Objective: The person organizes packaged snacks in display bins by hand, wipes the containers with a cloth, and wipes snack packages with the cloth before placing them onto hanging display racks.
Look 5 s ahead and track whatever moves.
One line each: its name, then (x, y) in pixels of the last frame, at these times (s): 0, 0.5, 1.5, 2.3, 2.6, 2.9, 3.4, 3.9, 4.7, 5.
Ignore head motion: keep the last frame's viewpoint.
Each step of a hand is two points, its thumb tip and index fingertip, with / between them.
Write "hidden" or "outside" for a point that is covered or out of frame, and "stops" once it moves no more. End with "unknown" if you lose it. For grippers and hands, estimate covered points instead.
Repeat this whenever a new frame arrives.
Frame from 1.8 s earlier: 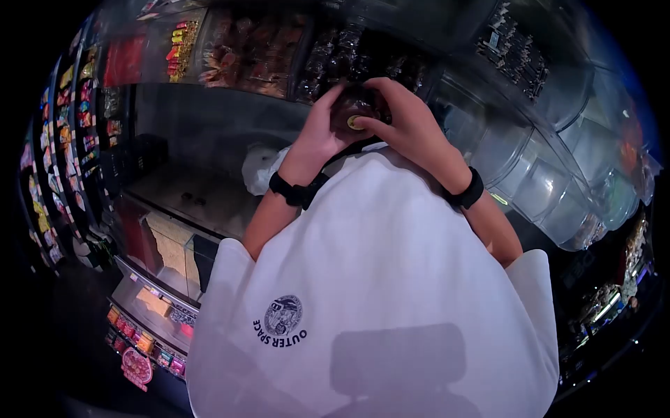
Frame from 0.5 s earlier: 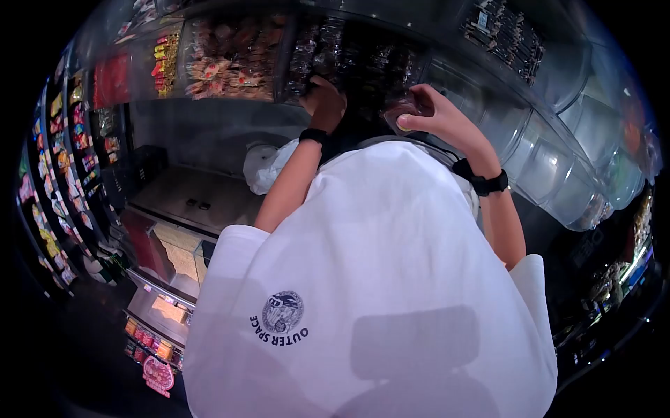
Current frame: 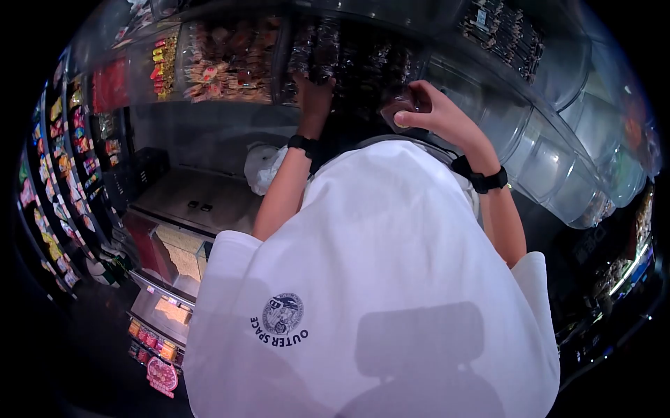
dark red wrapped snack pack: (402, 106) (352, 92) (310, 95) (306, 97) (305, 96) hidden hidden hidden hidden hidden
left hand: (333, 80)/(307, 76) (325, 88)/(321, 85) (302, 85)/(312, 78) (299, 111)/(299, 106) (298, 111)/(292, 99) (318, 99)/(302, 80) (334, 82)/(320, 56) (337, 81)/(324, 55) (339, 71)/(333, 46) (349, 90)/(350, 77)
right hand: (397, 117)/(403, 93) (354, 114)/(368, 77) (309, 111)/(307, 82) (308, 108)/(308, 78) (308, 112)/(308, 80) (320, 100)/(312, 74) (347, 59)/(339, 49) (325, 49)/(341, 48) (405, 89)/(402, 80) (400, 91)/(396, 84)

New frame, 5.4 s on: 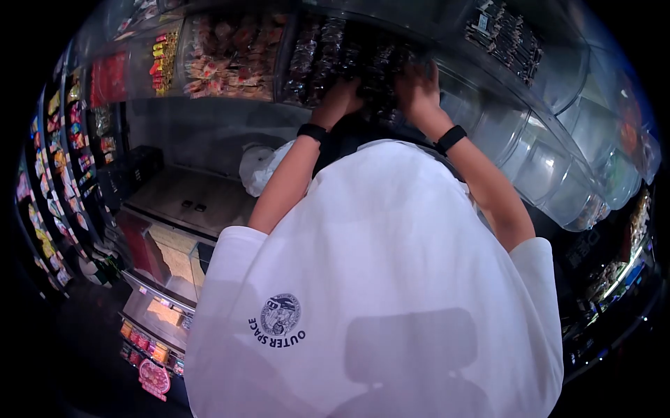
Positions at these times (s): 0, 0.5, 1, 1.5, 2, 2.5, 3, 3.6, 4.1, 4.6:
left hand: (362, 91)/(364, 79) (371, 97)/(365, 88) (382, 86)/(384, 79) (378, 104)/(381, 91) (377, 107)/(383, 91) (378, 105)/(382, 96) (343, 99)/(346, 90) (341, 108)/(343, 101) (360, 89)/(366, 71) (362, 85)/(364, 80)
right hand: (406, 93)/(402, 84) (431, 88)/(434, 80) (409, 92)/(408, 81) (407, 91)/(408, 84) (405, 95)/(404, 86) (402, 95)/(393, 83) (401, 94)/(395, 85) (395, 96)/(390, 84) (397, 103)/(387, 89) (394, 94)/(387, 83)

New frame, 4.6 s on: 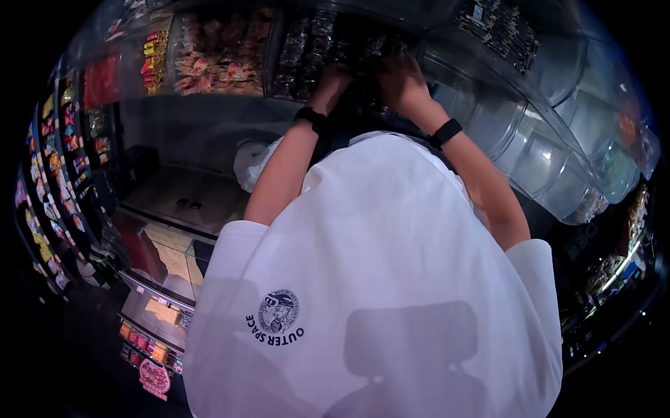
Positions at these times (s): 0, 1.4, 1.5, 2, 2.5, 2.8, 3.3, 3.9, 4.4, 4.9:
left hand: (354, 77)/(356, 72) (330, 96)/(335, 91) (332, 103)/(336, 99) (335, 90)/(339, 86) (357, 89)/(365, 83) (361, 79)/(364, 78) (366, 59)/(353, 49) (376, 65)/(359, 44) (344, 75)/(336, 42) unknown
right hand: (386, 86)/(379, 74) (385, 87)/(369, 76) (381, 87)/(365, 75) (389, 91)/(383, 85) (385, 83)/(376, 73) (412, 80)/(395, 63) (470, 86)/(460, 71) (483, 64)/(478, 50) (469, 11)/(480, 11) (471, 6)/outside

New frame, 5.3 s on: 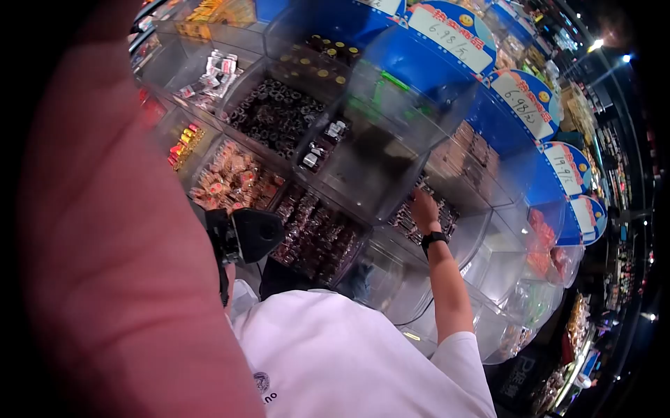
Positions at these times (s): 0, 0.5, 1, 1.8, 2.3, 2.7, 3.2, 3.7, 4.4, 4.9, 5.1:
blue cleaning cloth: (356, 281) (356, 281) (356, 281) (358, 281) (359, 282) (355, 291) (396, 323) (414, 336) (449, 257) (436, 250) (424, 241)
right hand: (412, 199)/(412, 194) (412, 198)/(411, 194) (386, 258)/(378, 260) (341, 270)/(345, 264) (359, 279)/(358, 278) (370, 288)/(367, 285) (411, 326)/(420, 317) (435, 329)/(435, 319) (461, 267)/(464, 259) (441, 258)/(442, 255) (425, 248)/(428, 249)

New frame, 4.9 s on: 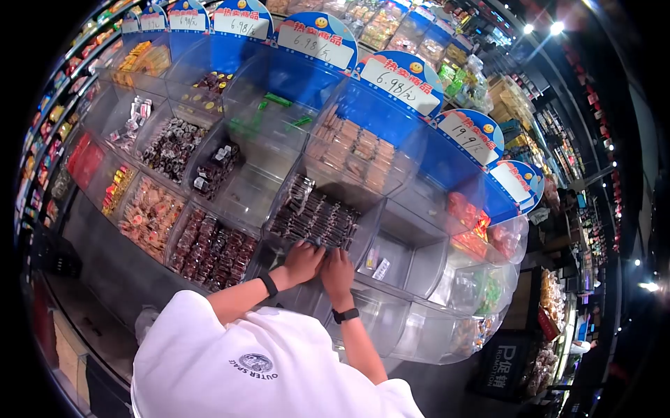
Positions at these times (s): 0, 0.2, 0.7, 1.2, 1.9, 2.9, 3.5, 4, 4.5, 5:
blue cleaning cloth: (322, 249) (307, 234) (298, 259) (312, 266) hidden (286, 280) (322, 292) (340, 291) (482, 322) (489, 385)
left hand: (321, 259)/(322, 249) (304, 249)/(304, 240) unknown
right hand: (329, 255)/(331, 253) (310, 248)/(314, 249) (311, 250)/(315, 251) (311, 250)/(314, 252) (310, 258)/(315, 251) (314, 257)/(317, 250) (317, 267)/(319, 258) (318, 258)/(317, 255) (379, 292)/(380, 284) (418, 366)/(421, 360)

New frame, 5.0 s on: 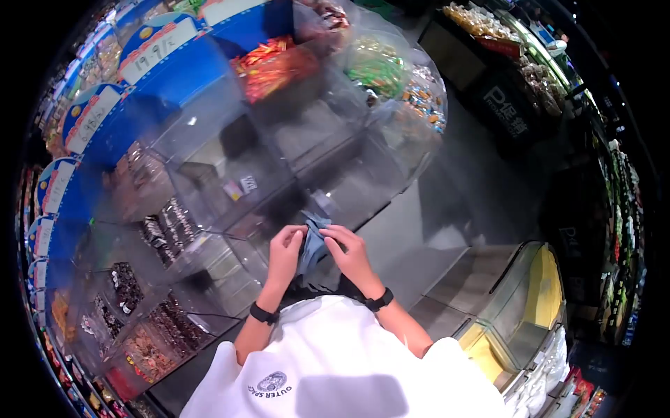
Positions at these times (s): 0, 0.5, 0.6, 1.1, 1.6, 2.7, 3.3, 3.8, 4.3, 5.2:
blue cleaning cloth: (313, 240) (433, 200) (442, 192) (471, 117) (456, 115) (467, 198) (406, 319) (335, 343) (342, 339) (306, 335)
small white paper tag: hidden hidden hidden hidden (342, 352) (342, 352) (342, 352) (342, 352) (342, 352) (226, 369)
left hand: (300, 232)/(306, 229) (411, 205)/(412, 206) (426, 197)/(423, 195) (464, 131)/(461, 132) (457, 126)/(452, 128) (473, 211)/(471, 214) (414, 328)/(412, 331) (344, 353)/(345, 356) (339, 346)/(345, 351) (220, 370)/(227, 364)
right hand: (327, 240)/(324, 230) (456, 199)/(447, 199) (466, 186)/(457, 187) (483, 112)/(478, 116) (458, 100)/(456, 107) (462, 184)/(457, 189) (396, 313)/(394, 313) (336, 339)/(341, 337) (337, 339)/(340, 339) (298, 328)/(304, 329)

